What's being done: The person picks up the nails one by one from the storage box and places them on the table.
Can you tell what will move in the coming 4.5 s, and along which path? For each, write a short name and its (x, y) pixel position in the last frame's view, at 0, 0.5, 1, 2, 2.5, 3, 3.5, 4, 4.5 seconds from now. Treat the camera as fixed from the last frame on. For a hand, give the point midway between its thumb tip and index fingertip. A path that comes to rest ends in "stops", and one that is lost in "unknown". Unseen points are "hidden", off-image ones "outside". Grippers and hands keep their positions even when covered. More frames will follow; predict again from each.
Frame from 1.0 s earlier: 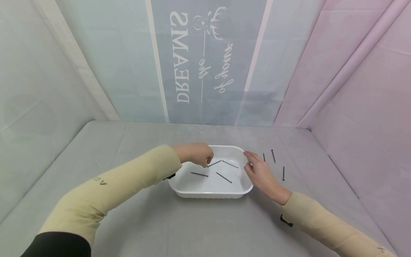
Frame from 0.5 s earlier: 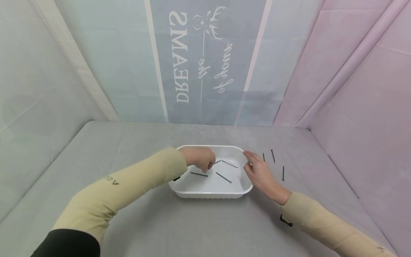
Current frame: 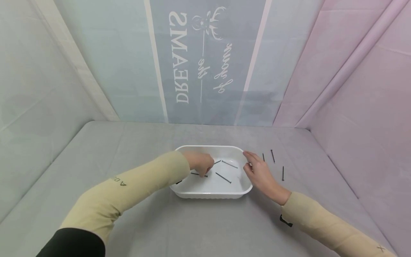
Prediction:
long dark nail: (199, 174) (200, 176) (200, 171) (206, 157) (203, 145) (189, 137) (178, 132) (169, 133) (163, 138)
left hand: (206, 175) (207, 176) (209, 173) (210, 160) (205, 148) (194, 137) (182, 130) (173, 130) (166, 135)

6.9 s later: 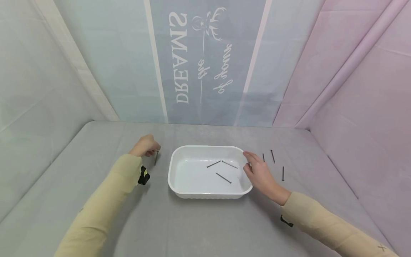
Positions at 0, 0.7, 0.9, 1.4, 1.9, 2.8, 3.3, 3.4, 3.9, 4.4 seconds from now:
left hand: (157, 149) (167, 140) (171, 139) (184, 137) (199, 139) (217, 150) (224, 157) (226, 159) (230, 169) (229, 177)

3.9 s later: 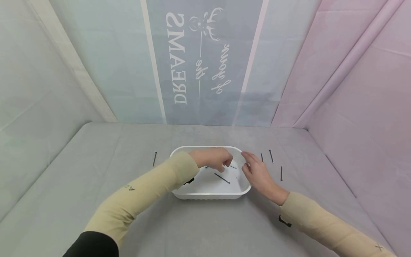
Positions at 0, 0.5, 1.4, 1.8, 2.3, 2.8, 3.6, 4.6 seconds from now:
long dark nail: (222, 178) (222, 178) (224, 178) (224, 176) (222, 167) (218, 159) (208, 146) (184, 137)
left hand: (228, 169) (228, 177) (226, 178) (227, 177) (224, 169) (219, 161) (209, 147) (186, 140)

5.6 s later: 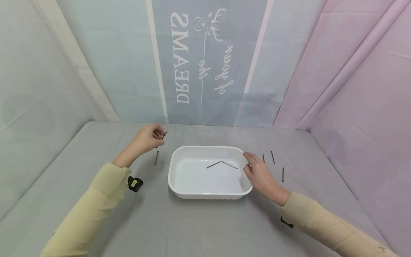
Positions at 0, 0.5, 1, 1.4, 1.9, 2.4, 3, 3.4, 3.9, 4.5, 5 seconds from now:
long dark nail: (162, 139) (151, 145) (146, 153) (144, 158) (143, 164) stops
left hand: (164, 139) (154, 144) (148, 151) (144, 157) (144, 164) (143, 167) (142, 168) (142, 161) (151, 149) (161, 144) (180, 141)

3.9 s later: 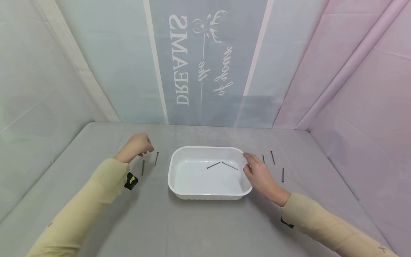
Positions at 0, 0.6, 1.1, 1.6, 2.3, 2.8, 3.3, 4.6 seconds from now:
left hand: (151, 151) (161, 146) (179, 143) (193, 143) (208, 146) (216, 152) (221, 157) (221, 163)

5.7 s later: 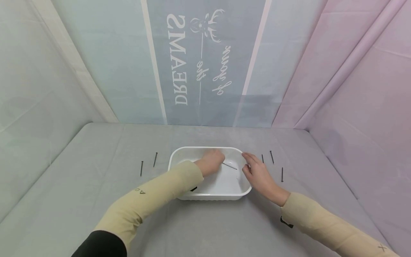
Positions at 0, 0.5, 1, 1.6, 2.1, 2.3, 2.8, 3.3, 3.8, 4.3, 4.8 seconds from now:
long dark nail: (215, 165) (218, 160) (217, 156) (212, 146) (206, 140) (202, 136) (191, 132) (176, 130) (159, 129) (148, 129) (144, 135)
left hand: (220, 164) (220, 158) (218, 156) (214, 146) (209, 141) (205, 138) (194, 133) (179, 129) (161, 126) (149, 126) (143, 131)

